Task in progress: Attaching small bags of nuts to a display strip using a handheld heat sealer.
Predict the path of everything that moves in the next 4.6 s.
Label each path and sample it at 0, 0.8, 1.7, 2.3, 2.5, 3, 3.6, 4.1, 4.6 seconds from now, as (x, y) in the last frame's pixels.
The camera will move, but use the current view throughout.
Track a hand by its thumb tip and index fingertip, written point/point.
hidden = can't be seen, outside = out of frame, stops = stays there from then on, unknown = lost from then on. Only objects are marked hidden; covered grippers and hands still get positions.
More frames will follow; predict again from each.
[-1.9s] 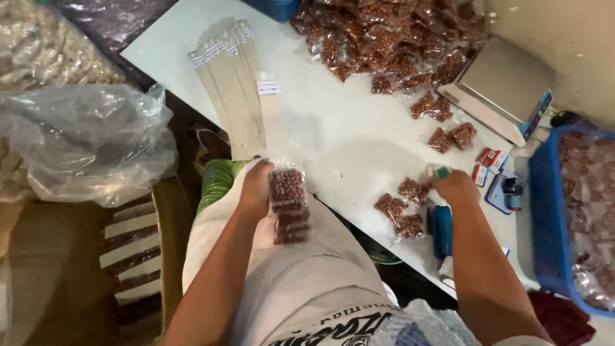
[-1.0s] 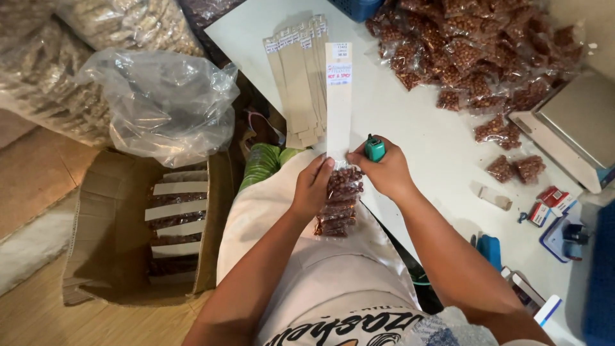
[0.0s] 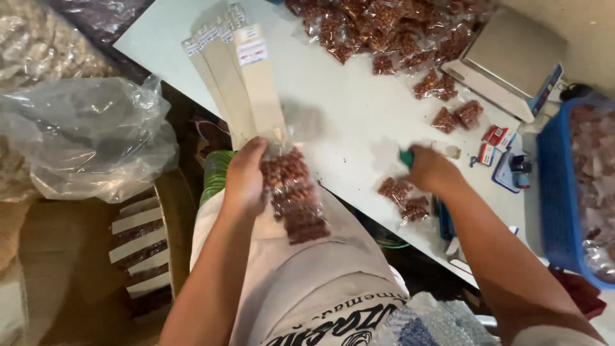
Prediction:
green handheld stapler-style sealer: (406, 158) (380, 134) (324, 108) (369, 122) (400, 186) (343, 138) (328, 100) (350, 99) (417, 125)
cardboard display strip with nut bags: (274, 139) (268, 147) (287, 141) (274, 143) (260, 144) (285, 142) (288, 139) (295, 149) (270, 149)
small bag of nuts: (394, 189) (363, 150) (297, 161) (285, 159) (274, 160) hidden hidden hidden hidden
small bag of nuts: (415, 209) (415, 209) (415, 209) (415, 209) (391, 171) (314, 165) (295, 156) (300, 159) (277, 161)
small bag of nuts: (444, 120) (444, 120) (444, 120) (444, 120) (444, 120) (444, 120) (444, 120) (444, 120) (405, 135)
small bag of nuts: (469, 113) (469, 113) (469, 113) (469, 113) (469, 113) (469, 113) (469, 113) (469, 113) (420, 114)
left hand: (268, 150)/(273, 146) (268, 144)/(270, 146) (277, 150)/(276, 136) (270, 142)/(261, 139) (257, 131)/(246, 133) (287, 134)/(284, 124) (278, 138)/(279, 125) (284, 146)/(285, 140) (259, 137)/(259, 135)
right hand: (401, 182)/(409, 156) (374, 149)/(382, 145) (311, 88)/(307, 95) (347, 138)/(364, 123) (411, 197)/(408, 173) (319, 145)/(321, 146) (316, 85)/(315, 85) (338, 76)/(334, 89) (414, 134)/(414, 115)

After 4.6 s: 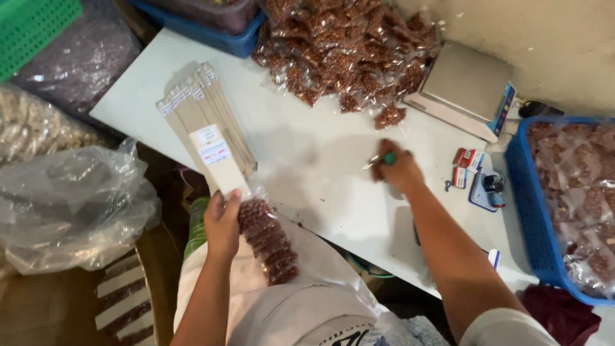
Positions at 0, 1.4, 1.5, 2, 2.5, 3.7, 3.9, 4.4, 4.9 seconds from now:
green handheld stapler-style sealer: (388, 159) (272, 160) (269, 158) (255, 159) (365, 137) (252, 143) (259, 143) (391, 136) (412, 161)
cardboard display strip with nut bags: (245, 202) (250, 199) (250, 199) (255, 202) (242, 202) (248, 206) (253, 207) (25, 313) hidden
small bag of nuts: (379, 169) (339, 203) stops
small bag of nuts: (389, 149) (328, 176) (328, 176) (328, 176) (328, 176) (244, 190) (253, 196) outside hidden
left hand: (233, 191)/(234, 189) (221, 176)/(242, 175) (236, 180)/(244, 177) (246, 192)/(240, 168) (227, 184)/(228, 189) (227, 182)/(226, 158) (233, 190)/(233, 164) outside (170, 238)/(166, 227)
right hand: (387, 167)/(385, 149) (252, 176)/(254, 167) (250, 173)/(255, 165) (257, 117)/(256, 137) (343, 152)/(365, 150) (251, 101)/(250, 122) (272, 102)/(260, 124) (375, 140)/(365, 128) (395, 156)/(409, 151)

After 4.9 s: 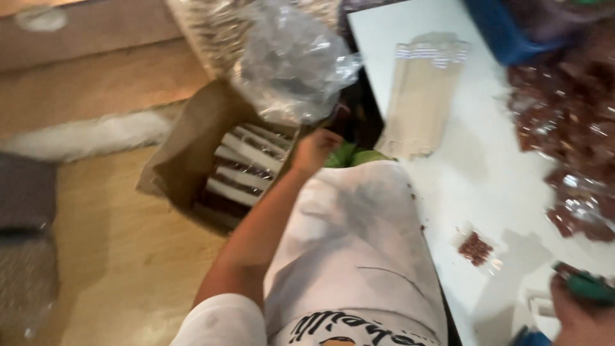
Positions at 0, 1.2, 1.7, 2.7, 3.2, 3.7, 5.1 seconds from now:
green handheld stapler-style sealer: (586, 285) (503, 256) (493, 208) (487, 185) (521, 169) outside (545, 311)
cardboard display strip with nut bags: hidden (394, 120) (477, 128) (512, 113) (455, 98) hidden (403, 145)
small bag of nuts: (475, 249) (474, 241) (444, 217) (458, 202) (418, 200) hidden (388, 216)
left hand: (332, 150)/(340, 140) (384, 153)/(381, 148) (445, 180)/(439, 194) (462, 189)/(469, 176) (417, 178)/(417, 180) unknown
right hand: (573, 265)/(591, 275) (486, 252)/(490, 257) (461, 200)/(469, 204) (525, 149)/(493, 161) (501, 163)/(506, 162) outside (533, 310)/(534, 298)

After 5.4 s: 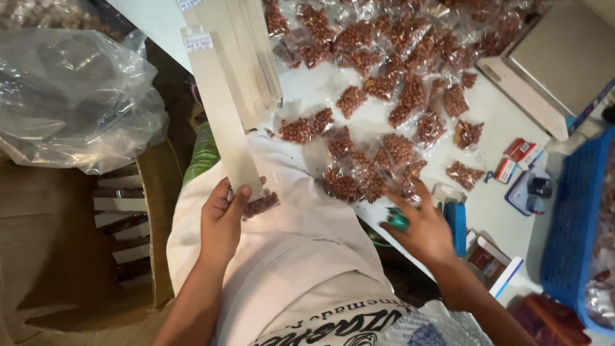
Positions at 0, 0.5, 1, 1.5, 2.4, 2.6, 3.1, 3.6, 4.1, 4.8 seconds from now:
green handheld stapler-style sealer: (397, 220) (351, 168) (368, 126) (309, 139) (284, 133) (291, 129) (338, 132) (299, 135) (316, 100) (381, 125)
cardboard display strip with nut bags: (224, 117) (218, 120) (238, 137) (262, 99) (296, 61) (285, 61) (229, 101) (250, 103) (251, 59) (274, 150)
small bag of nuts: hidden (342, 152) (345, 149) (277, 178) (274, 177) (274, 176) (267, 172) hidden hidden hidden
small bag of nuts: (320, 120) (320, 120) (320, 120) (320, 120) (320, 120) (320, 120) (320, 120) (268, 174) (278, 161) (282, 194)
left hand: (245, 188)/(248, 173) (241, 189)/(243, 174) (257, 183)/(247, 158) (258, 155)/(273, 152) (266, 169)/(262, 142) (262, 165)/(260, 148) (253, 153)/(253, 156) (253, 143)/(263, 153) (262, 151)/(259, 131) (273, 163)/(273, 158)
right hand: (379, 229)/(383, 190) (345, 180)/(337, 150) (362, 144)/(377, 130) (291, 164)/(294, 151) (298, 89)/(286, 114) (282, 107)/(284, 119) (345, 141)/(333, 119) (284, 161)/(283, 148) (306, 68)/(304, 85) (356, 139)/(383, 125)

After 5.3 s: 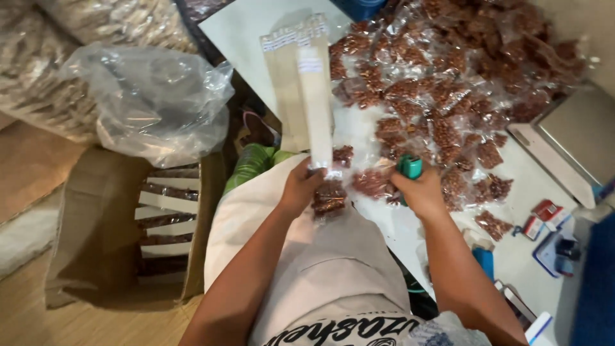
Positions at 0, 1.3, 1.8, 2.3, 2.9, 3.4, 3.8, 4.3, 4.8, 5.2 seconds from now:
green handheld stapler-style sealer: (409, 168) (370, 134) (363, 139) (364, 157) (351, 154) (337, 148) (386, 130) (359, 169) (355, 168) (357, 131)
cardboard display strip with nut bags: (319, 130) (329, 177) (316, 166) (317, 143) (318, 143) (336, 136) (313, 160) (322, 147) (320, 135) (330, 135)
small bag of nuts: (371, 183) (332, 196) (323, 194) hidden hidden hidden hidden hidden hidden hidden
small bag of nuts: (342, 156) (342, 156) (337, 156) (338, 171) (319, 185) (318, 185) (318, 185) hidden hidden hidden
left hand: (325, 172)/(322, 160) (319, 177)/(320, 177) (323, 172)/(313, 173) (314, 170)/(315, 162) (318, 171)/(319, 162) (322, 176)/(319, 150) (309, 166)/(306, 162) (309, 161)/(320, 156) (316, 153)/(315, 142) (316, 161)/(316, 141)
right hand: (390, 178)/(398, 177) (355, 142)/(366, 144) (352, 149)/(360, 152) (346, 167)/(347, 162) (333, 162)/(340, 160) (347, 114)/(337, 128) (377, 141)/(390, 131) (337, 169)/(345, 170) (333, 166)/(340, 167) (354, 104)/(349, 112)

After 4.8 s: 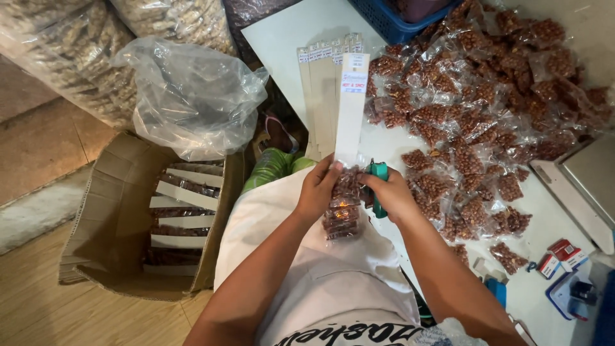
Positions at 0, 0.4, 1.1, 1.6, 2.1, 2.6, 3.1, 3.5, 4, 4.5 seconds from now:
green handheld stapler-style sealer: (378, 183) (386, 148) (405, 170) (389, 152) (387, 143) (435, 146) (443, 178) (399, 150) (408, 138) (405, 158)
cardboard display strip with nut bags: (348, 147) (359, 148) (347, 176) (349, 159) (358, 158) (338, 155) (350, 172) (361, 167) (363, 170) (364, 175)
small bag of nuts: (415, 160) (414, 160) (413, 161) (350, 178) (357, 181) (341, 173) hidden hidden hidden hidden
small bag of nuts: hidden hidden hidden hidden hidden hidden (414, 178) (365, 175) (368, 177) (364, 182)
left hand: (344, 164)/(342, 153) (342, 171)/(344, 152) (332, 171)/(339, 171) (336, 161)/(346, 156) (350, 164)/(351, 146) (332, 152)/(332, 154) (354, 164)/(351, 153) (356, 159)/(359, 162) (355, 168)/(358, 151) (353, 171)/(358, 161)
right hand: (357, 179)/(363, 180) (387, 121)/(380, 128) (405, 183)/(412, 166) (367, 163)/(371, 157) (399, 105)/(388, 116) (408, 142)/(416, 151) (419, 191)/(423, 183) (369, 163)/(381, 153) (409, 110)/(401, 123) (410, 137)/(405, 141)

